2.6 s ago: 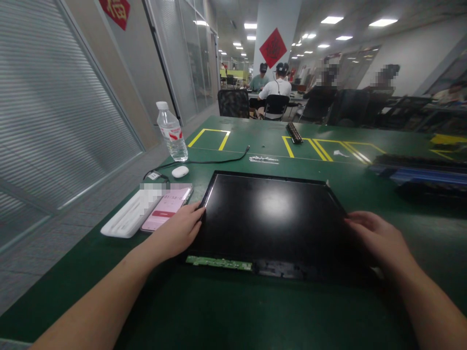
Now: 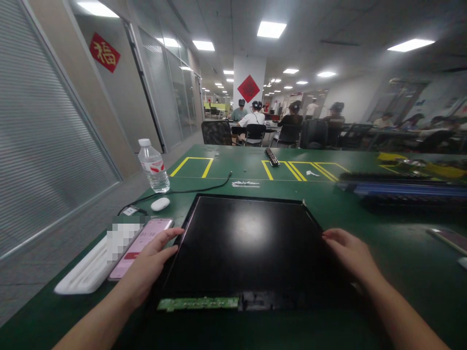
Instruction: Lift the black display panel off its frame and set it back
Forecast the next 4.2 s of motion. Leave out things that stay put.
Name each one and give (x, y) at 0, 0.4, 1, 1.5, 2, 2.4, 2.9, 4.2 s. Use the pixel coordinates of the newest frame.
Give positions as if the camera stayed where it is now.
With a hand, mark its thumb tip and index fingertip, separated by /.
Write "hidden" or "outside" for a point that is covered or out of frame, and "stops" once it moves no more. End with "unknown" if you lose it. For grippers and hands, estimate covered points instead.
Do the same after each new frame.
black display panel: (253, 241) (252, 241) (253, 241) (256, 238) (259, 234) stops
left hand: (182, 245)/(184, 232) (195, 246)/(190, 229) (193, 248)/(194, 229) (192, 247)/(190, 221) (191, 247)/(189, 216) (193, 244)/(185, 218) (196, 247)/(192, 220) (197, 252)/(198, 221)
right hand: (327, 237)/(323, 237) (327, 238)/(323, 238) (327, 238)/(322, 238) (331, 235)/(327, 227) stops

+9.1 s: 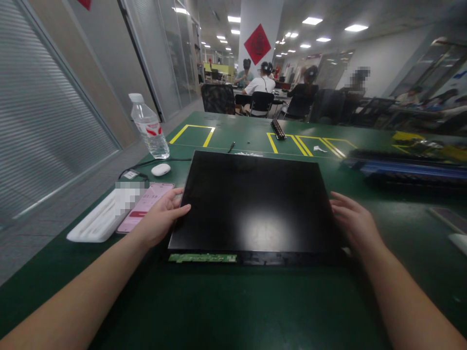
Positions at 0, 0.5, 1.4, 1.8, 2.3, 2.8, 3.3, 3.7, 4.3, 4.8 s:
right hand: (330, 207)/(330, 195) (332, 206)/(333, 194) (336, 207)/(341, 197) stops

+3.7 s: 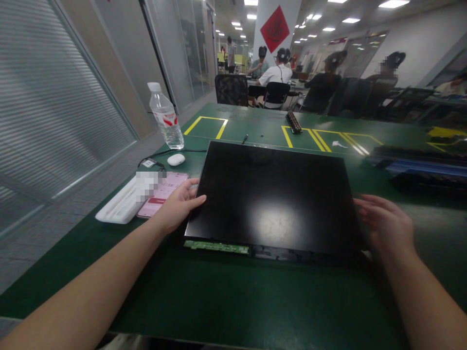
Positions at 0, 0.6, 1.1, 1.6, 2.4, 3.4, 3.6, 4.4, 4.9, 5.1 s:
black display panel: (275, 194) (276, 196) (278, 195) (277, 195) (275, 198) (276, 199) (276, 198) (272, 191) (262, 190) (262, 190)
left hand: (212, 198)/(206, 182) (213, 199)/(206, 184) (212, 198)/(206, 183) (212, 198)/(206, 183) (212, 199)/(206, 185) (214, 210)/(212, 185) (214, 210)/(212, 184) (212, 201)/(206, 174) (203, 191)/(201, 170) (200, 190)/(198, 170)
right hand: (359, 208)/(363, 199) (358, 209)/(361, 199) (359, 209)/(363, 200) (345, 209)/(349, 200) (340, 210)/(347, 201) (340, 209)/(347, 202) (340, 209)/(347, 201) (345, 208)/(347, 198) (346, 207)/(349, 194) (345, 207)/(346, 194)

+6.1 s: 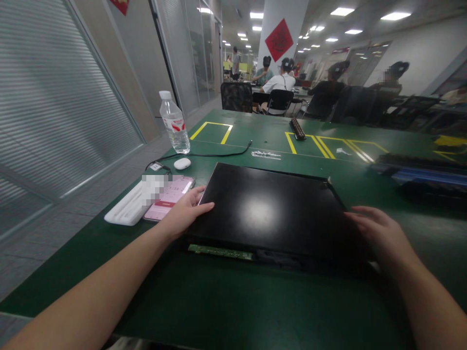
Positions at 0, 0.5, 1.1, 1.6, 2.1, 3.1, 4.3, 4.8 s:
left hand: (220, 205)/(215, 188) (219, 207)/(216, 189) (220, 210)/(215, 192) (220, 210)/(215, 192) (217, 202)/(216, 187) (212, 209)/(214, 195) stops
right hand: (349, 214)/(351, 210) (344, 216)/(347, 212) stops

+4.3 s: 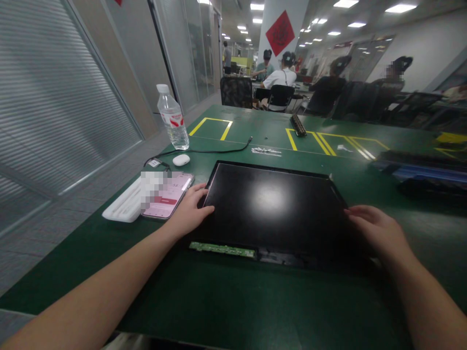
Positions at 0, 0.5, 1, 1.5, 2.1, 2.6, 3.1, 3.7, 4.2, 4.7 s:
left hand: (213, 206)/(213, 195) (213, 206)/(213, 195) (217, 214)/(218, 192) (211, 239)/(228, 219) (210, 238)/(228, 223) (210, 237)/(228, 225) (213, 235)/(227, 222) (203, 207)/(209, 202) (200, 210)/(212, 201) (203, 207)/(212, 199)

